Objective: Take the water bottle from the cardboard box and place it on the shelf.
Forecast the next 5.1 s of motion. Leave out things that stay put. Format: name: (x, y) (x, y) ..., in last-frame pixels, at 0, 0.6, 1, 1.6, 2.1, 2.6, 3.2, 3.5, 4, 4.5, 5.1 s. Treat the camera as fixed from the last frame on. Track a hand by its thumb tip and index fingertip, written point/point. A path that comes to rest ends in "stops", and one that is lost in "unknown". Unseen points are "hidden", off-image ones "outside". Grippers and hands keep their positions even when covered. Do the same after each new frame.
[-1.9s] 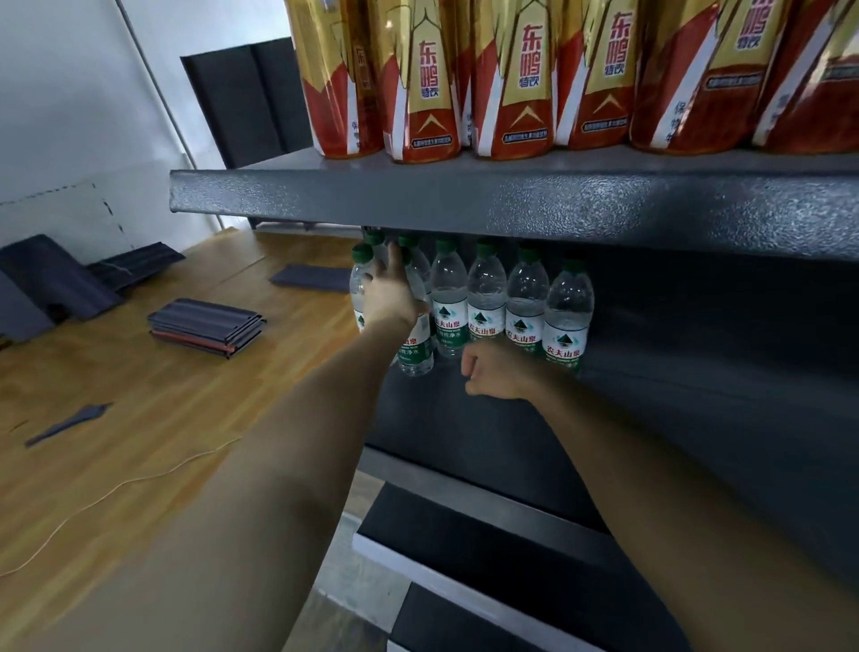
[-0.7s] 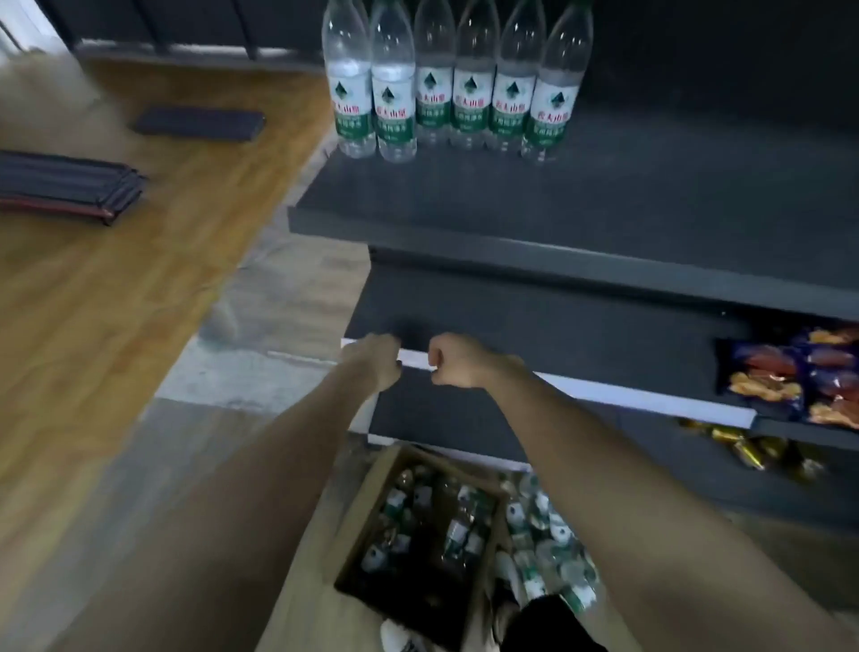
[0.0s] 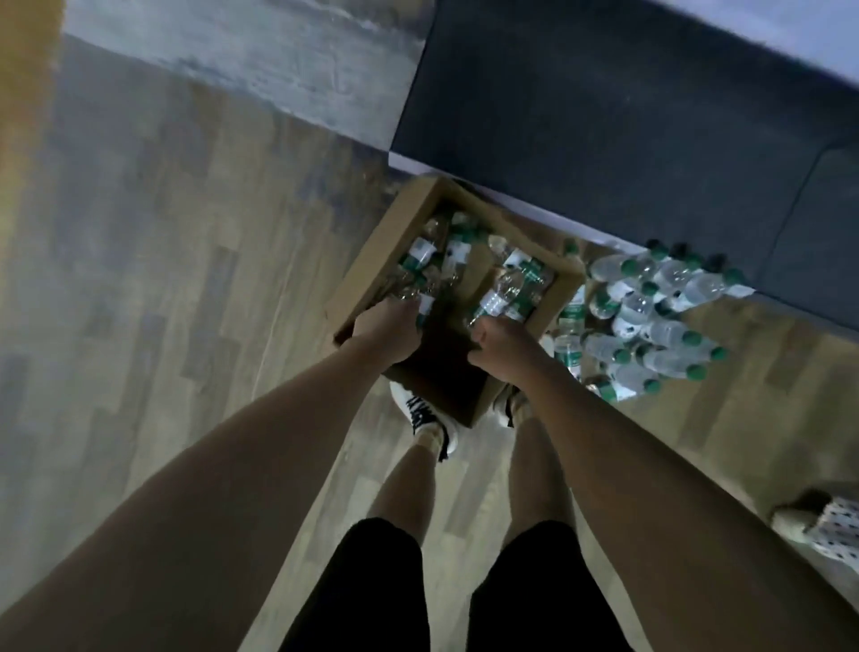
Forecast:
clear water bottle with green cap: (400, 288) (400, 288) (395, 296) (410, 298) outside hidden hidden hidden hidden hidden hidden
left hand: (411, 325)/(411, 320) (401, 319)/(401, 299) (409, 307)/(400, 283) (409, 322)/(396, 269) outside unknown
right hand: (472, 356)/(476, 342) (424, 330)/(428, 320) (430, 333)/(434, 322) (435, 318)/(439, 295) (499, 41)/outside unknown

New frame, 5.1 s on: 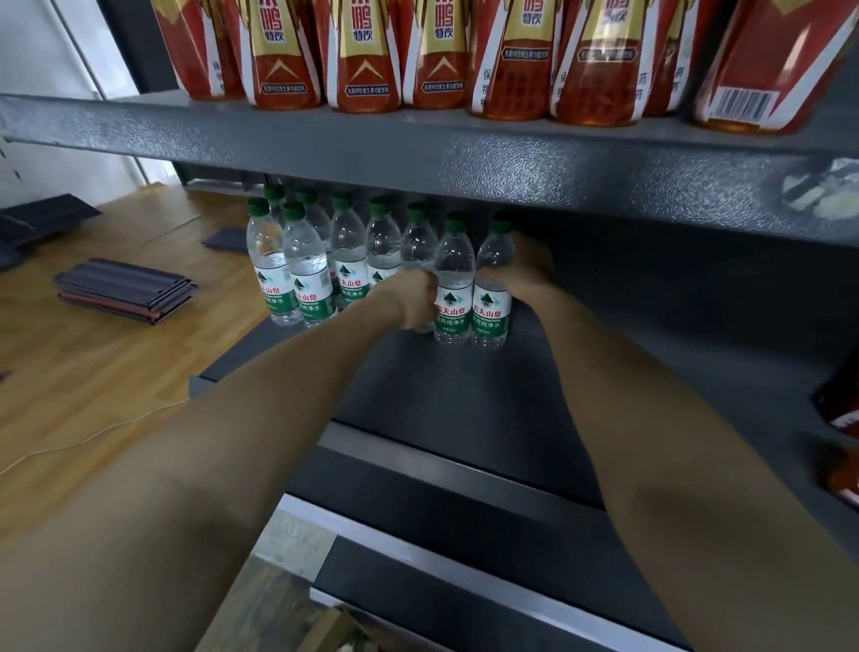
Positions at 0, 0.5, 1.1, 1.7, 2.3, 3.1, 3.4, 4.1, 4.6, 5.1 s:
clear water bottle with green cap: outside outside outside outside outside outside outside (260, 614) (214, 516) (355, 449)
left hand: (432, 307)/(427, 302) (414, 315)/(411, 314) (347, 476)/(338, 471) outside outside outside outside (267, 628)/(275, 584) (225, 518)/(231, 462) (328, 442)/(374, 342)
right hand: (477, 280)/(495, 249) (482, 276)/(515, 246) (378, 482)/(385, 471) outside outside outside outside (311, 617)/(314, 597) (290, 550)/(315, 503) (343, 485)/(368, 431)

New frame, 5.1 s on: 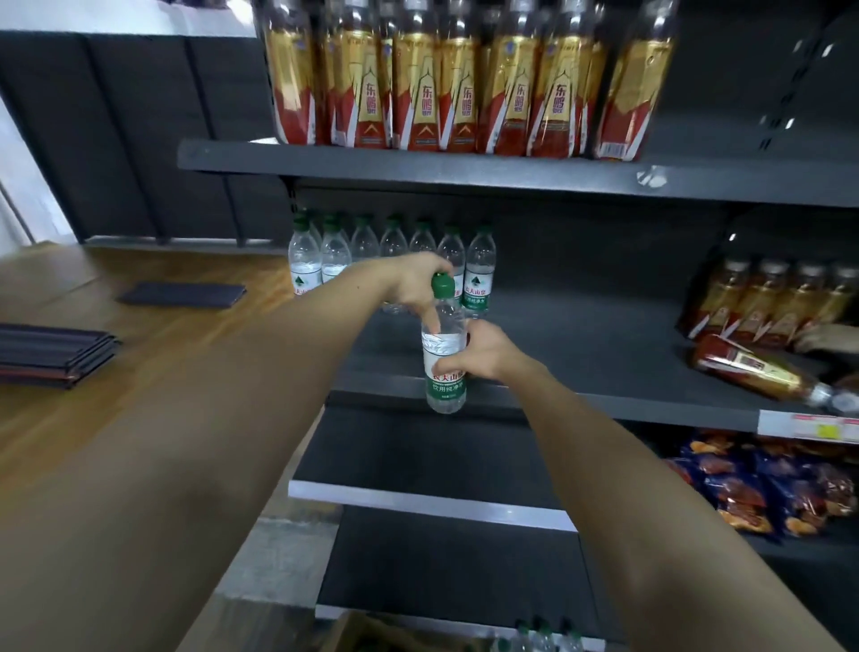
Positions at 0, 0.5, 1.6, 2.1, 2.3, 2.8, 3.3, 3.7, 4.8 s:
clear water bottle with green cap: (444, 347) (510, 310) (504, 279) stops
left hand: (438, 334)/(445, 284) (460, 303)/(451, 295) (463, 298)/(459, 299) (458, 296)/(456, 299) (452, 294)/(454, 299) (432, 329)/(432, 335) (401, 438)/(397, 438) (411, 523)/(405, 526) unknown
right hand: (437, 373)/(441, 346) (497, 323)/(507, 307) (493, 292)/(511, 282) (494, 290)/(518, 276) (501, 291)/(516, 282) (486, 336)/(486, 329) (436, 448)/(439, 440) (440, 546)/(442, 548) outside

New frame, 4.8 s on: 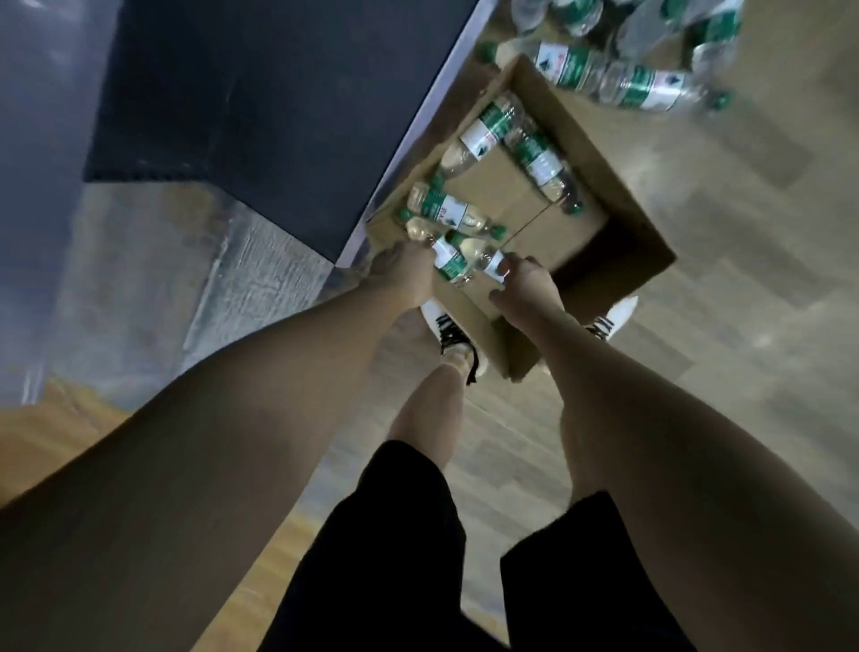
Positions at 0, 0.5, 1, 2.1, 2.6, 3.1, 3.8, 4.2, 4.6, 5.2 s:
right hand: (501, 292)/(499, 271) (465, 280)/(470, 257) (471, 288)/(478, 258) unknown

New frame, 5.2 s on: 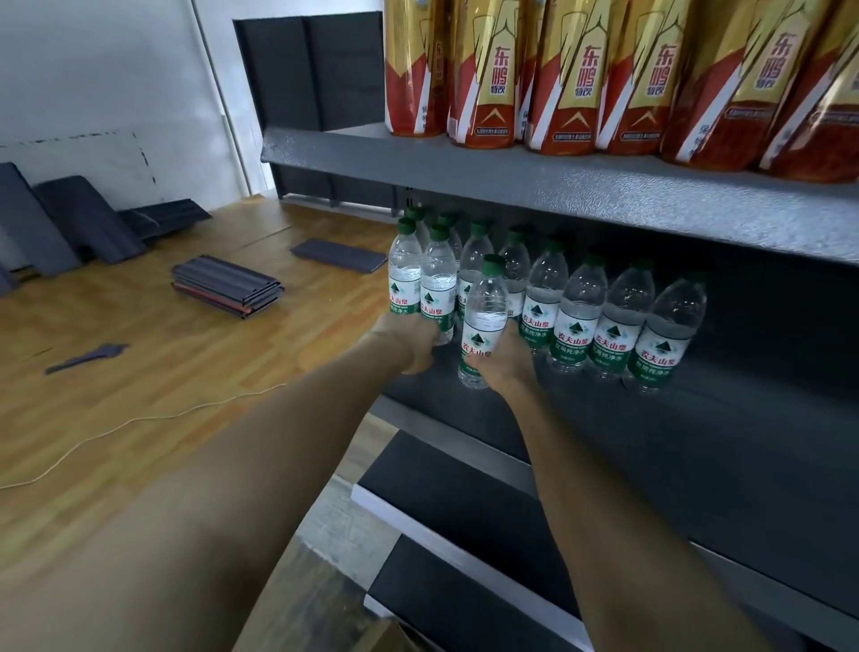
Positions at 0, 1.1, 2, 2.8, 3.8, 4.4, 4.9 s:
clear water bottle with green cap: (483, 324) (465, 297) stops
clear water bottle with green cap: outside outside outside outside outside outside (336, 596)
left hand: (421, 348)/(421, 344) (414, 354)/(414, 349) (372, 616)/(375, 598) outside outside outside (358, 604)/(358, 560)
right hand: (466, 360)/(495, 331) (454, 356)/(474, 346) outside outside outside outside (380, 584)/(391, 562)

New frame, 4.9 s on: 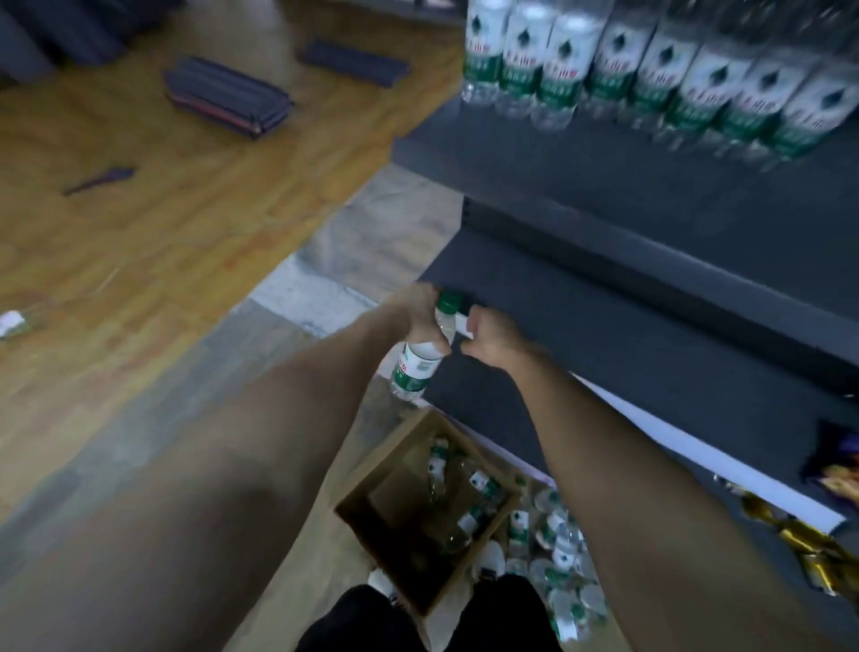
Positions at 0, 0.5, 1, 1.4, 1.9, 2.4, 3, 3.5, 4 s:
clear water bottle with green cap: (423, 352) (549, 209) (660, 150) (694, 134) (679, 134) (698, 133) (763, 139) outside outside
left hand: (447, 355)/(442, 323) (602, 200)/(594, 157) (787, 109)/(740, 56) (698, 88)/(682, 49) (664, 103)/(646, 88) (671, 120)/(650, 106) (718, 119)/(697, 106) (807, 112)/(783, 108) (801, 108)/(784, 107)
right hand: (462, 345)/(470, 331) (579, 265)/(597, 231) (659, 192)/(665, 157) (708, 163)/(703, 145) (699, 164)/(706, 112) (703, 149)/(745, 108) (764, 138)/(802, 113) outside (856, 111)/outside

